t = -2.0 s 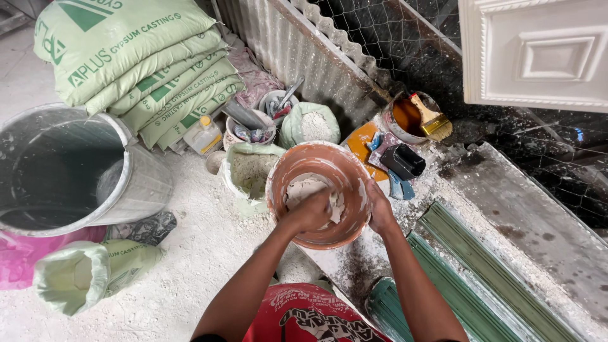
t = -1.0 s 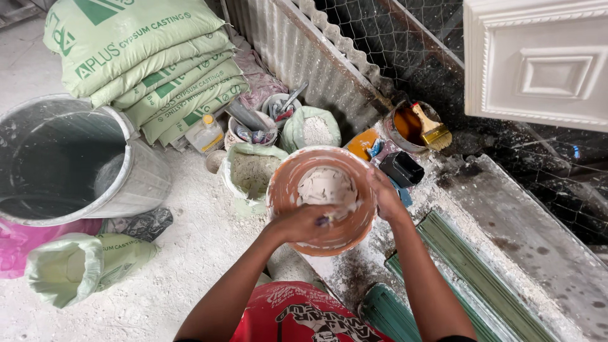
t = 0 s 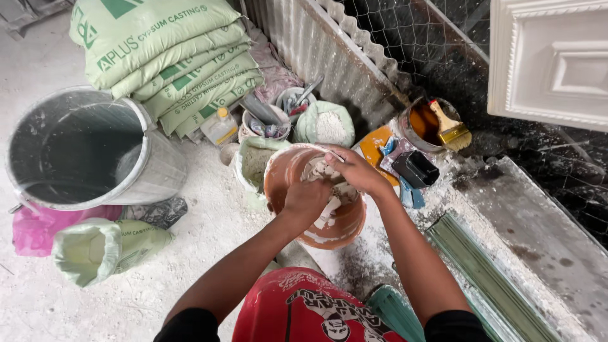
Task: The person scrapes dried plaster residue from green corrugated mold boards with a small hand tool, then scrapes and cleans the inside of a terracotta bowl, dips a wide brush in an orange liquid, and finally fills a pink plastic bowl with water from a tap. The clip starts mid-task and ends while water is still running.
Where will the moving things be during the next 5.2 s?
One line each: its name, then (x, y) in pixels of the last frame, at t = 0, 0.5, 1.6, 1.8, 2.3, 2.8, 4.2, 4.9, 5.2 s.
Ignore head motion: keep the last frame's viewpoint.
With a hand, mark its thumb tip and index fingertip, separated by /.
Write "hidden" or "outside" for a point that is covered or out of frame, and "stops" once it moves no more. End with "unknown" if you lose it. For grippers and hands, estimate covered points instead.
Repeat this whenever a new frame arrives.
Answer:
terracotta-colored bowl: (315, 197) (312, 196) (313, 197) (312, 198) (310, 202) (315, 201) (320, 201) (323, 204) (325, 206)
purple-handled scraper: hidden hidden hidden hidden hidden hidden hidden (340, 195) (334, 212)
left hand: (316, 195)/(318, 193) (305, 177)/(302, 179) (303, 196)/(303, 189) (311, 179)/(313, 170) (322, 190)/(321, 185) (324, 193)/(324, 188) (345, 200)/(342, 191) (346, 165)/(355, 171) (346, 183)/(350, 187)
right hand: (326, 156)/(320, 149) (317, 156)/(311, 148) (321, 156)/(314, 148) (318, 157)/(311, 149) (311, 165)/(303, 155) (316, 161)/(309, 154) (324, 161)/(316, 152) (336, 171)/(327, 161) (335, 173)/(326, 162)

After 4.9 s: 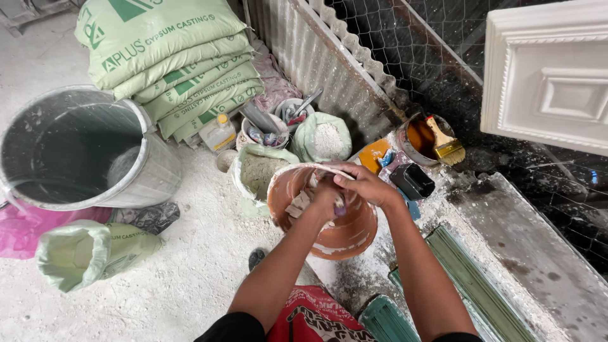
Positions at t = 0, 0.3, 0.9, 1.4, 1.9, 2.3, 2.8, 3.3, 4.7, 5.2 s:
terracotta-colored bowl: (322, 211) (324, 213) (327, 212) (320, 214) (309, 216) (307, 210) (310, 203) (313, 201) (314, 204) (309, 205)
purple-handled scraper: (338, 203) (331, 220) (330, 242) hidden hidden hidden (300, 228) (323, 254) (295, 183) (315, 207)
left hand: (345, 174)/(353, 180) (344, 192)/(347, 195) (351, 205)/(355, 211) (340, 213)/(340, 210) (325, 217)/(328, 212) (306, 227)/(307, 210) (291, 241)/(301, 227) (304, 276)/(314, 253) (273, 186)/(283, 174) (294, 188)/(295, 181)
right hand: (336, 179)/(326, 169) (335, 180)/(326, 170) (339, 181)/(330, 168) (325, 183)/(316, 171) (307, 186)/(299, 174) (312, 178)/(306, 167) (323, 170)/(321, 161) (334, 171)/(331, 161) (336, 182)/(324, 164) (318, 174)/(310, 164)

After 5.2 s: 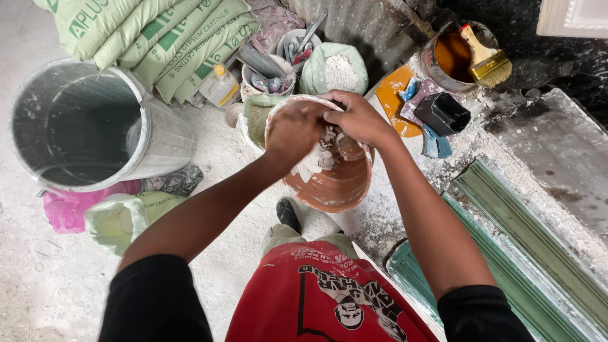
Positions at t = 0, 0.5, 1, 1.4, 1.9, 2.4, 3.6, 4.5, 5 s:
terracotta-colored bowl: (319, 154) (323, 152) (369, 189) (344, 173) (340, 170) (342, 170) (345, 156) (327, 156) (324, 154)
purple-handled scraper: (327, 154) (351, 178) (374, 200) (368, 205) (374, 201) (370, 223) hidden hidden hidden
left hand: (303, 136)/(303, 127) (312, 149)/(321, 140) (349, 213)/(359, 195) (378, 175)/(379, 176) (376, 184)/(377, 181) (381, 192)/(378, 206) (357, 158)/(356, 148) (332, 156)/(332, 155) (324, 146)/(323, 142)
right hand: (325, 117)/(315, 106) (346, 113)/(341, 99) (406, 168)/(403, 141) (379, 161)/(370, 136) (365, 146)/(360, 129) (372, 146)/(369, 128) (381, 127)/(378, 114) (341, 123)/(338, 110) (330, 116)/(330, 101)

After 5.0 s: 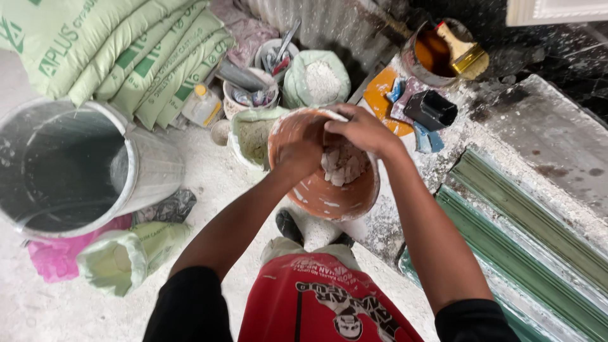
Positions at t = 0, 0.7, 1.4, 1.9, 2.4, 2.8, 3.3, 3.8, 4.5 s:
terracotta-colored bowl: (324, 164) (328, 160) (330, 169) (327, 170) (350, 164) (430, 225) (385, 210) (279, 182) (271, 141)
purple-handled scraper: hidden (312, 162) hidden hidden (353, 163) (338, 140) (379, 121) stops
left hand: (319, 155)/(317, 151) (295, 168)/(299, 165) (347, 172)/(345, 178) (339, 169)/(345, 170) (332, 181)/(332, 171) (341, 169)/(335, 141) (327, 171)/(339, 162) (225, 199)/(250, 188) (232, 157)/(238, 154)
right hand: (326, 127)/(322, 112) (338, 121)/(346, 104) (342, 137)/(337, 121) (335, 138)/(327, 120) (392, 153)/(390, 133) (456, 269)/(456, 253) (436, 239)/(429, 234) (336, 130)/(325, 145) (306, 123)/(294, 124)

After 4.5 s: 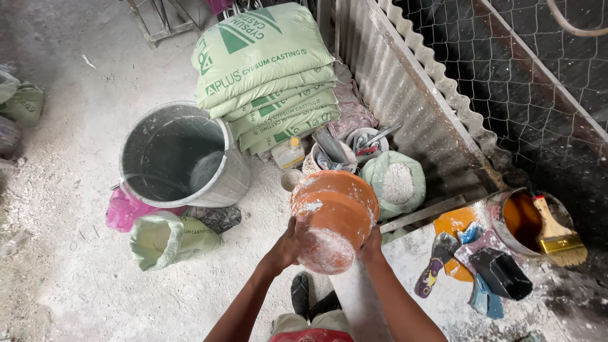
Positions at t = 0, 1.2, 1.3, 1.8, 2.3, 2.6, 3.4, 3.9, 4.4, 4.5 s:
terracotta-colored bowl: (333, 219) (350, 188) (340, 187) (340, 183) (302, 198) (305, 207) (387, 267) (376, 284) (385, 294) (386, 300)
left hand: (298, 219)/(302, 216) (379, 212)/(376, 171) (372, 211)/(364, 169) (270, 166)/(287, 162) (223, 196)/(250, 184) (241, 196)/(263, 187) (352, 196)/(360, 198) (550, 231)/(539, 217) (564, 229)/(548, 227) (561, 224)/(547, 221)
right hand: (372, 217)/(360, 211) (378, 198)/(368, 184) (380, 202)/(370, 187) (402, 191)/(389, 173) (349, 200)/(344, 188) (354, 218)/(363, 185) (419, 319)/(438, 293) (415, 324)/(435, 307) (415, 333)/(429, 304) (414, 330)/(427, 306)

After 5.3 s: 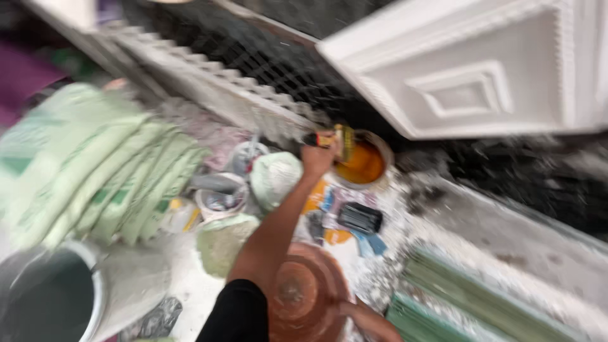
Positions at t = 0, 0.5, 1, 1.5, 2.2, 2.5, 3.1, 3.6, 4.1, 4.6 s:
terracotta-colored bowl: (302, 294) (279, 241) (266, 247) (261, 257) (265, 259) (268, 259) (265, 265) (268, 269) (276, 267) (294, 294)
wide wooden-handled paintbrush: (333, 142) (183, 235) (240, 253) (266, 249) (239, 272) (261, 287) (279, 281) (274, 261) (257, 292) (275, 291)
left hand: (337, 137)/(335, 131) (175, 232)/(184, 217) (247, 261)/(243, 259) (260, 247)/(251, 244) (241, 268)/(238, 257) (274, 282)/(270, 273) (285, 280)/(283, 263) (273, 256)/(262, 237) (259, 288)/(257, 272) (292, 292)/(286, 268)
right hand: (338, 309)/(334, 284) (304, 243)/(306, 224) (290, 236)/(291, 217) (301, 266)/(289, 234) (311, 271)/(300, 235) (312, 270)/(303, 241) (305, 275)/(298, 224) (308, 289)/(302, 243) (318, 284)/(313, 248) (295, 261)/(308, 233)

